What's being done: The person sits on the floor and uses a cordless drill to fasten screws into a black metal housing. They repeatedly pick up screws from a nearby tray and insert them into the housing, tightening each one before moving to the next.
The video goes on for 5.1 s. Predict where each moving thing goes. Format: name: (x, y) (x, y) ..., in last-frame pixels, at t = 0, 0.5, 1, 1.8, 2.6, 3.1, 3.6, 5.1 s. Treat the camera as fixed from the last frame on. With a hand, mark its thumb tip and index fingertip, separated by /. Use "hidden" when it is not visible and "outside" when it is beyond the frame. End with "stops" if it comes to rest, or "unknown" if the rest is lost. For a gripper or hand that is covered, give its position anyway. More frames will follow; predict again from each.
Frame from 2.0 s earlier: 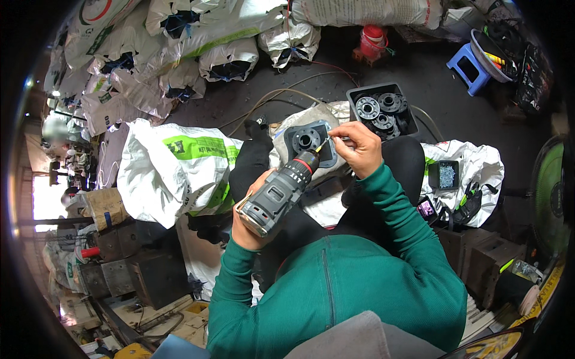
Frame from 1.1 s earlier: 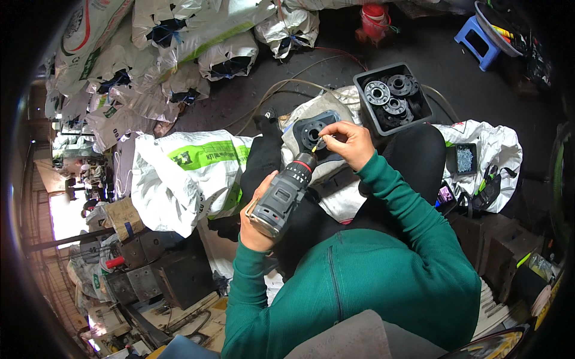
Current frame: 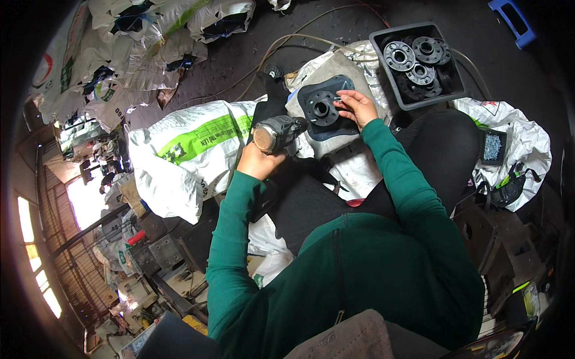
gray cordless drill: (279, 134) (284, 126) (287, 131) (278, 140) (276, 143) (279, 142) (289, 127) (307, 123)
left hand: (281, 157)/(276, 141) (284, 147)/(283, 130) (291, 150)/(287, 132) (290, 165)/(284, 146) (289, 171)/(284, 150) (289, 168)/(283, 144) (294, 152)/(290, 132) (304, 146)/(301, 128)
right hand: (343, 97)/(339, 93) (339, 101)/(336, 98) (338, 103)/(335, 99) (343, 105)/(337, 100) (341, 107)/(335, 102) (342, 110)/(335, 105) (354, 101)/(352, 94) (330, 111)/(329, 105)

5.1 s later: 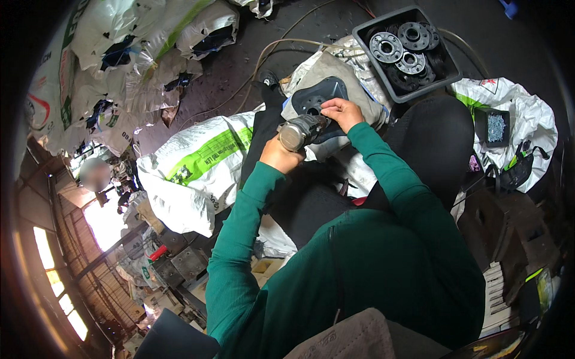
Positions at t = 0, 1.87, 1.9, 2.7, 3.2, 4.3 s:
gray cordless drill: (301, 131) (278, 110) (278, 110) (289, 110) (289, 112) (330, 208)
black square housing with flange: (320, 106) (321, 111) (321, 111) (321, 110) (324, 103) (282, 218)
left hand: (301, 154)/(296, 137) (285, 139)/(282, 122) (286, 139)/(282, 121) (291, 133)/(288, 113) (290, 149)/(286, 128) (195, 167)/(191, 165)
right hand: (324, 114)/(323, 108) (326, 113)/(330, 110) (325, 113)/(330, 110) (323, 114)/(327, 112) (326, 107)/(334, 108) (278, 216)/(275, 214)

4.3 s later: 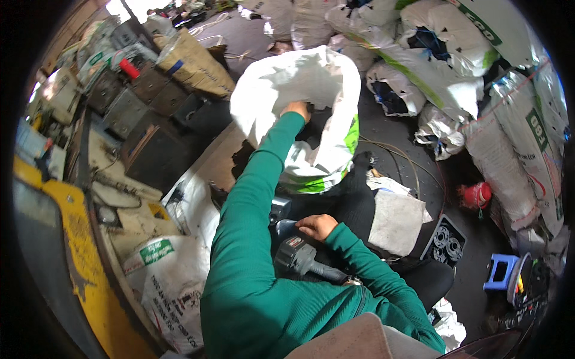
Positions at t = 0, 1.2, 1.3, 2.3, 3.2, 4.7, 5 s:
gray cordless drill: (301, 258) (301, 258) (301, 258) (312, 267) (349, 281) (347, 278) (351, 274)
black square housing with flange: (286, 230) (283, 210) stops
black square housing: hidden (386, 89) (427, 128) (395, 220) stops
round black flange with holes: (441, 239) (443, 236) (441, 235) (444, 229) (421, 236) (398, 218) (398, 217)
left hand: (306, 114)/(303, 107) (326, 102)/(318, 86) (373, 133)/(372, 118) (318, 279)/(340, 261) (382, 238)/(391, 220) (319, 278)/(347, 261) (326, 275)/(351, 256)
right hand: (305, 229)/(302, 225) (444, 240)/(446, 237) (442, 239)/(445, 236) (443, 233)/(445, 234) (439, 237)/(431, 234) (408, 220)/(402, 227) (407, 217)/(403, 226)

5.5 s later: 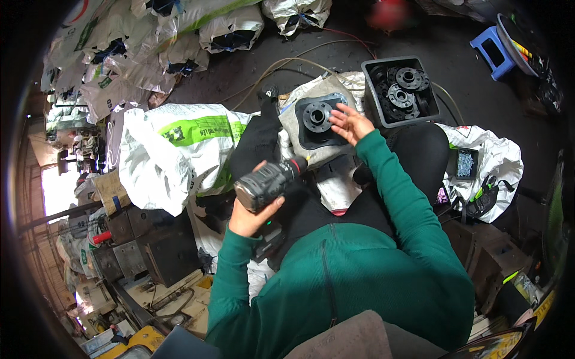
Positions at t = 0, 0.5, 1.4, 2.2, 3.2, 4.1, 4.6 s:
gray cordless drill: (267, 184) (278, 176) (300, 181) (278, 108) (279, 101) (290, 103) (265, 144)
left hand: (282, 203)/(268, 170) (295, 194)/(279, 154) (295, 190)/(296, 165) (280, 130)/(275, 114) (278, 122)/(276, 106) (288, 124)/(286, 110) (263, 171)/(259, 144)
right hand: (341, 116)/(338, 106) (336, 128)/(332, 106) (327, 127)/(324, 114) (325, 116)/(327, 116) (321, 114)/(323, 114) (325, 122)/(328, 121) (328, 114)/(339, 107)

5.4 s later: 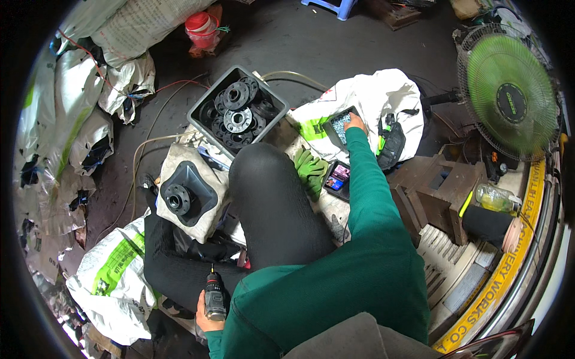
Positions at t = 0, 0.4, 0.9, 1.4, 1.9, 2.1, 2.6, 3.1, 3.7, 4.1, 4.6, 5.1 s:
gray cordless drill: (214, 298) (212, 298) (212, 297) (209, 297) (166, 310) (162, 312) (163, 297) (161, 293) (168, 289) (151, 266) (150, 234) (159, 234)
small silver screws: hidden hidden (352, 120) (357, 115) (190, 192) (175, 227) (181, 232) (184, 232) (191, 236) hidden hidden hidden
left hand: (218, 304)/(202, 292) (216, 304)/(201, 291) (217, 304)/(202, 291) (214, 302)/(201, 290) (186, 315)/(170, 307) (180, 317)/(163, 311) (183, 307)/(165, 297) (179, 302)/(161, 288) (180, 298)/(164, 283) (165, 280)/(151, 263) (161, 249)/(150, 235) (166, 249)/(155, 232)
right hand: (343, 124)/(351, 113) (340, 123)/(346, 118) (350, 121)/(351, 117) (364, 110)/(362, 106) (194, 186)/(190, 188) (178, 223)/(174, 223) (184, 228)/(180, 227) (185, 227)/(182, 226) (190, 231)/(189, 233) (198, 204)/(196, 207) (196, 193)/(199, 192) (194, 196)/(197, 196)

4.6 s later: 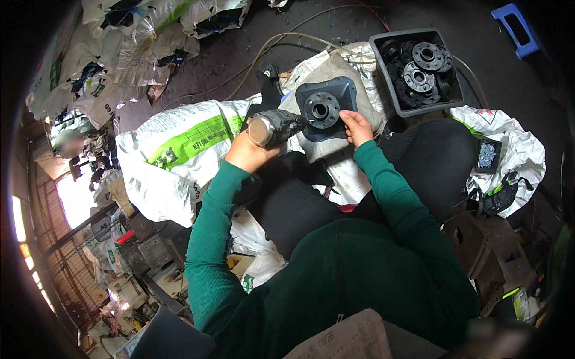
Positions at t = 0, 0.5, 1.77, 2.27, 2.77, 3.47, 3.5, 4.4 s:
gray cordless drill: (273, 128) (282, 133) (299, 164) (290, 164) (301, 171) (292, 166) (292, 166) (290, 131)
left hand: (277, 151)/(272, 129) (281, 153)/(278, 128) (308, 189)/(301, 163) (302, 184)/(295, 162) (308, 186)/(306, 158) (297, 186)/(296, 158) (297, 185)/(297, 156) (294, 151)/(292, 129)

